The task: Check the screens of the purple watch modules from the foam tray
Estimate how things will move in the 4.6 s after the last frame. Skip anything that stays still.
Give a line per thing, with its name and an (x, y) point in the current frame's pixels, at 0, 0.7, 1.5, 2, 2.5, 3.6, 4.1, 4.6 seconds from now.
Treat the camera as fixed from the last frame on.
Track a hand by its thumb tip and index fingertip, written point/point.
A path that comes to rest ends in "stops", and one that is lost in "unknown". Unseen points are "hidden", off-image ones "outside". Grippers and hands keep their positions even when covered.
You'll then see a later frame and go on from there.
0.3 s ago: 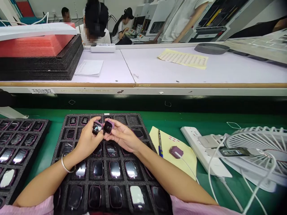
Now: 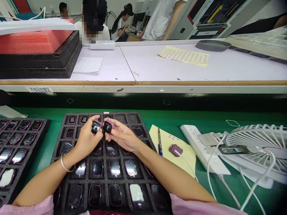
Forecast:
purple watch module: (96, 127) (96, 127) (95, 127) (96, 128) (97, 128) (101, 126) stops
left hand: (100, 130)/(99, 117) (100, 130)/(100, 118) (101, 130)/(99, 118) (101, 130)/(99, 118) (102, 130)/(101, 119) (101, 123)/(101, 119) (104, 128)/(102, 120) (105, 128)/(101, 122)

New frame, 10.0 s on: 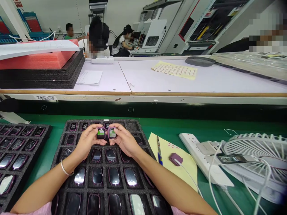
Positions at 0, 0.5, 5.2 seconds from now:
purple watch module: (101, 133) (101, 134) (106, 110)
left hand: (100, 128)/(101, 127) (103, 134)/(102, 128) (105, 118)/(108, 104)

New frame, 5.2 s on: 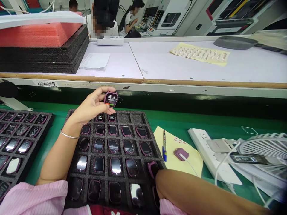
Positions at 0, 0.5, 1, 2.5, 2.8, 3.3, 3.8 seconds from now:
purple watch module: (111, 99) (110, 99) (105, 95) (103, 125) (103, 124) (103, 122) (103, 119)
purple watch module: hidden hidden (247, 107) (116, 124) (116, 124) (116, 123) (117, 120)
left hand: (110, 108)/(114, 92) (110, 107)/(113, 91) (106, 107)/(110, 85) (104, 126)/(106, 115) (103, 126)/(106, 114) (103, 126)/(104, 110) (103, 124)/(103, 107)

